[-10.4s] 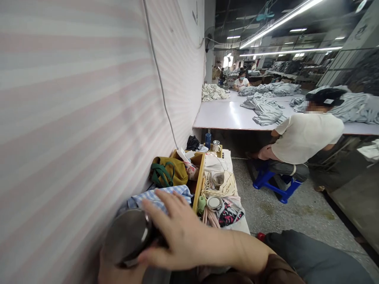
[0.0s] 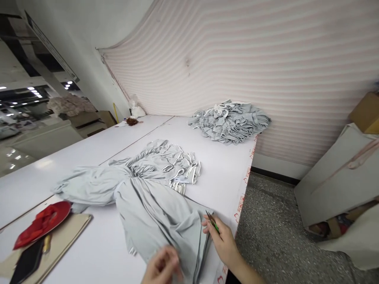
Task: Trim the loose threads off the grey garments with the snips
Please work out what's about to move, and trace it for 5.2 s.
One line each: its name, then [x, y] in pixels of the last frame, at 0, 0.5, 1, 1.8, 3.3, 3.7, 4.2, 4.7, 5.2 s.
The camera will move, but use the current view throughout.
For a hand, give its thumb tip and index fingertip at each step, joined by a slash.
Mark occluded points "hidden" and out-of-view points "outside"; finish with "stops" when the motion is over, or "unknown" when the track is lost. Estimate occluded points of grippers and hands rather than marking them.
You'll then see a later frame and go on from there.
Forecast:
green thread snips: [213, 222] [197, 215] [206, 224] [206, 230] [202, 226] [200, 228] [214, 210] [209, 219] [207, 230]
grey garment: [161, 221] [159, 221] [162, 220] [162, 217] [161, 215] [162, 215] [162, 214] [162, 210] [162, 213]
right hand: [208, 222]/[203, 218] [206, 218]/[195, 213] [209, 226]/[201, 223] [200, 234]/[196, 233] [199, 230]/[196, 222] [196, 229]/[194, 225] [214, 213]/[211, 211] [210, 221]/[205, 219] [202, 232]/[199, 228]

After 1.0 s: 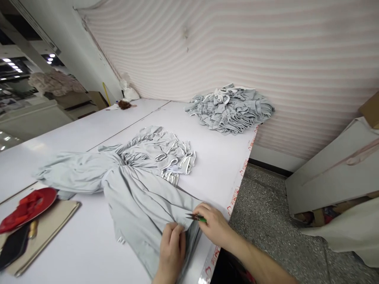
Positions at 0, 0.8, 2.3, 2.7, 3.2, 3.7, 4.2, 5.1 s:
green thread snips: [197, 218] [196, 225] [193, 220] [191, 221] [206, 203] [201, 212] [198, 224] [195, 224]
grey garment: [148, 215] [148, 212] [148, 208] stops
left hand: [179, 231]/[185, 229] [175, 234]/[180, 240] [175, 213]/[174, 211] [178, 211]/[178, 209] [193, 209]/[191, 210] [182, 222]/[187, 219] [177, 232]/[181, 237] [174, 215]/[174, 209]
right hand: [200, 221]/[192, 217] [190, 229]/[186, 227] [189, 224]/[186, 216] [186, 223]/[185, 219] [206, 207]/[204, 205] [201, 215]/[196, 212] [192, 227]/[190, 222] [191, 228]/[189, 219]

